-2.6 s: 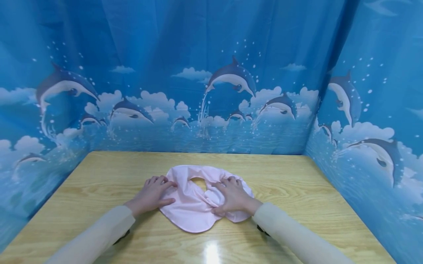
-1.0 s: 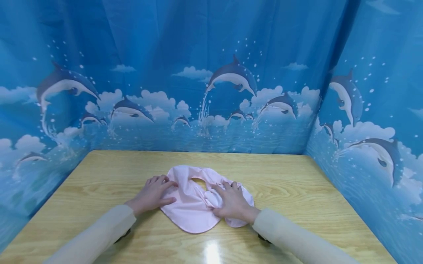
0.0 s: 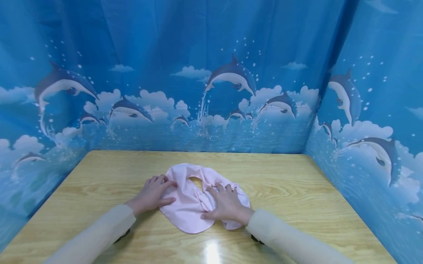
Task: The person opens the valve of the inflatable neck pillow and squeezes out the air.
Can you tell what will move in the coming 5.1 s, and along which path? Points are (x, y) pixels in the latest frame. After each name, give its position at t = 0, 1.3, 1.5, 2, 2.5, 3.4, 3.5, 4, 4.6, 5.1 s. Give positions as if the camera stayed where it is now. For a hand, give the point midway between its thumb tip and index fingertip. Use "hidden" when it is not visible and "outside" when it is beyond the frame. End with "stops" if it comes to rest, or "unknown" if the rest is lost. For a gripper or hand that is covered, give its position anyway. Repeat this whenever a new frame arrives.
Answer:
right hand: (203, 201) (197, 200) (195, 203) (199, 203) (200, 205) (197, 200) (197, 200) (198, 202) (198, 200) (191, 199)

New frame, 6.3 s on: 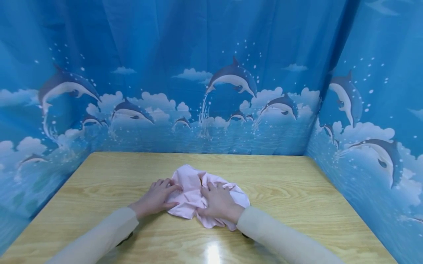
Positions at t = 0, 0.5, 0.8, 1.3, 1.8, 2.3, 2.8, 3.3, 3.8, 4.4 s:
right hand: (199, 202) (200, 200) (198, 196) (195, 194) (196, 194) (198, 198) (198, 197) stops

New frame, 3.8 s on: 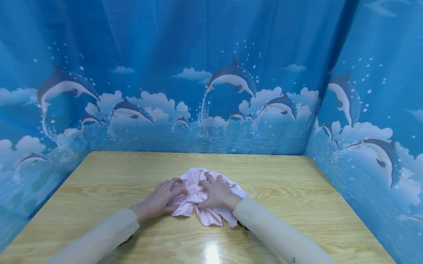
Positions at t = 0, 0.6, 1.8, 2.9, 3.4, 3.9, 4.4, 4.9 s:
right hand: (197, 194) (198, 193) (192, 194) (201, 193) (196, 189) (192, 187) (193, 190) (196, 189)

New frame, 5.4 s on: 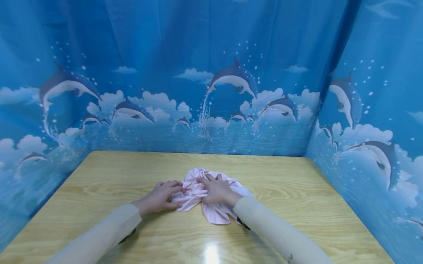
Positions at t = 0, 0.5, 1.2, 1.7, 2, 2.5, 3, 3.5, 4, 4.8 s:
right hand: (199, 190) (194, 188) (194, 185) (196, 187) (198, 187) (198, 188) (199, 186) (208, 188) (211, 194) (212, 193)

